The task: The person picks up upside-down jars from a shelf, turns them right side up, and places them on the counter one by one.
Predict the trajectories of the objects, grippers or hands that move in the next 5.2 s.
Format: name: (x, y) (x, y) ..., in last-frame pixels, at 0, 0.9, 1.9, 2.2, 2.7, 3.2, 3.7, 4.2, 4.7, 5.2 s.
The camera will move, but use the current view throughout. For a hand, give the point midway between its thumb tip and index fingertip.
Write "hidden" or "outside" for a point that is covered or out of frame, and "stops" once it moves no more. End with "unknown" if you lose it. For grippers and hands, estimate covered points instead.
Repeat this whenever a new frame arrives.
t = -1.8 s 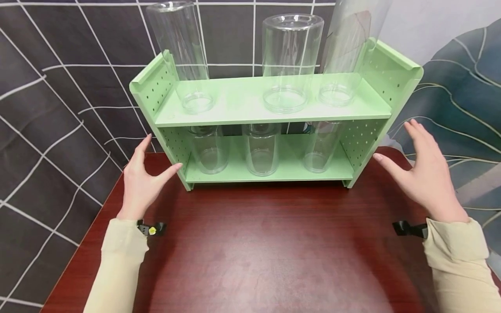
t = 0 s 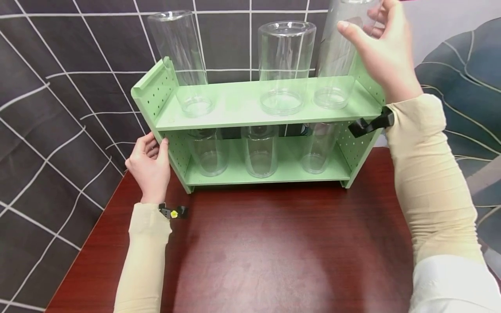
tall clear plastic jar with lid: (345, 50) (352, 48) (377, 88) (368, 120) (330, 161) (312, 174) (280, 189) (278, 189) (242, 194) (189, 191)
left hand: (162, 134) (162, 134) (162, 135) (162, 135) (162, 135) (173, 144) (259, 198) (259, 208) (228, 193) (180, 181)
right hand: (362, 11) (366, 11) (402, 64) (384, 98) (341, 147) (325, 159) (293, 179) (300, 178) (357, 139) (377, 122)

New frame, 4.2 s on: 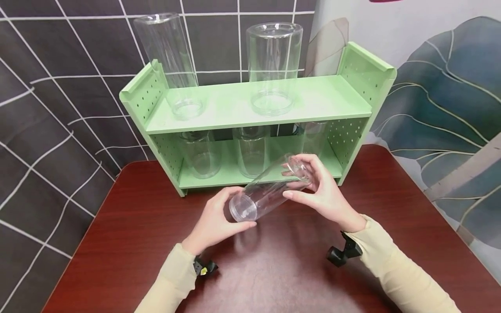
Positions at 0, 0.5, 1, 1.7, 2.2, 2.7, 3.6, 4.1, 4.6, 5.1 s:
tall clear plastic jar with lid: (270, 189) (235, 195) (181, 193) (134, 171) (141, 167) stops
left hand: (253, 208) (221, 194) (172, 184) (119, 157) (131, 151) (119, 144) (197, 89) (252, 75) (270, 85) (268, 85)
right hand: (292, 177) (346, 137) (365, 121) (367, 123) (367, 125) stops

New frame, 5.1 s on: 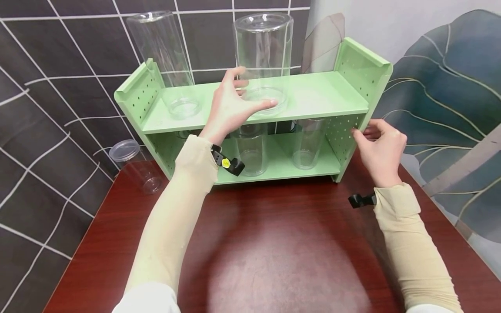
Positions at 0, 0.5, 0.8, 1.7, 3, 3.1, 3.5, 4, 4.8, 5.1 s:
wide clear plastic jar with lid: (264, 64) (254, 69) (252, 83) (258, 163) (267, 190) (269, 192) (273, 201) (271, 204) (275, 199) (282, 195)
left hand: (263, 83) (256, 91) (254, 106) (261, 177) (257, 200) (259, 201) (265, 204) (271, 205) (250, 189) (213, 174)
right hand: (364, 123) (364, 124) (363, 124) (363, 124) (327, 148) (309, 165) (284, 199) (281, 203) (284, 201) (291, 198)

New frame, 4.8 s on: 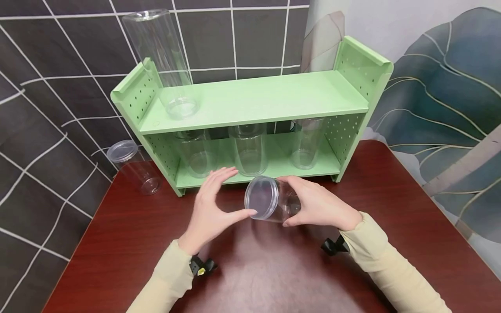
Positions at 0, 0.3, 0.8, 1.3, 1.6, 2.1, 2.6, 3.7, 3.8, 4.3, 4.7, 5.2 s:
wide clear plastic jar with lid: (274, 200) (281, 196) (298, 188) (338, 165) (371, 154) (393, 144) (374, 145) (370, 143) stops
left hand: (249, 190) (212, 175) (149, 155) (156, 146) stops
right hand: (283, 202) (291, 198) (309, 190) (346, 168) (379, 159) (403, 147) (383, 145) (400, 124) (407, 117) (403, 95) (327, 113) (276, 92)

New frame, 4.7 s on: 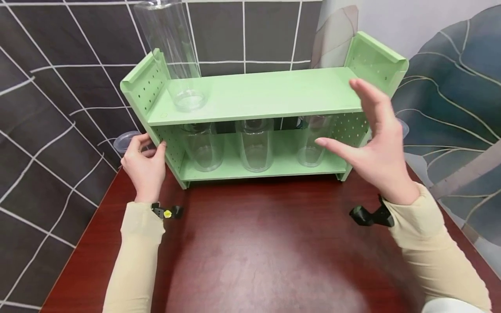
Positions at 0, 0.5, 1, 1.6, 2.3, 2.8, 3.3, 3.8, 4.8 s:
tall clear plastic jar with lid: (175, 54) (175, 54) (175, 54) (171, 56) (184, 53) (219, 69) (264, 98) (278, 133) (271, 178)
left hand: (159, 137) (161, 137) (159, 137) (161, 138) (160, 138) (161, 139) (161, 139) (160, 139) (221, 163)
right hand: (339, 110) (288, 87) (215, 67) (187, 78) (201, 81) (228, 100) (263, 132) (280, 161) (285, 187)

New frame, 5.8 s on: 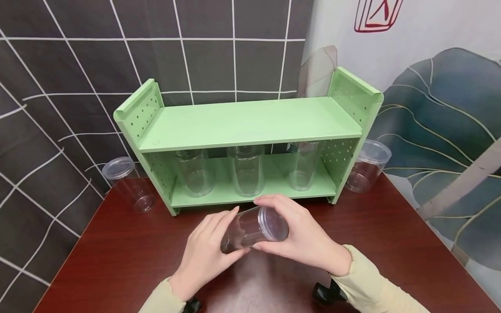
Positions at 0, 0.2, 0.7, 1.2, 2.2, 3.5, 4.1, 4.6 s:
tall clear plastic jar with lid: (254, 230) (246, 225) (205, 220) (157, 213) (120, 212) stops
left hand: (245, 229) (238, 228) (206, 225) (159, 224) (123, 217) (154, 199) (191, 176) (190, 170)
right hand: (258, 225) (270, 210) (335, 162) (359, 137) (357, 140) stops

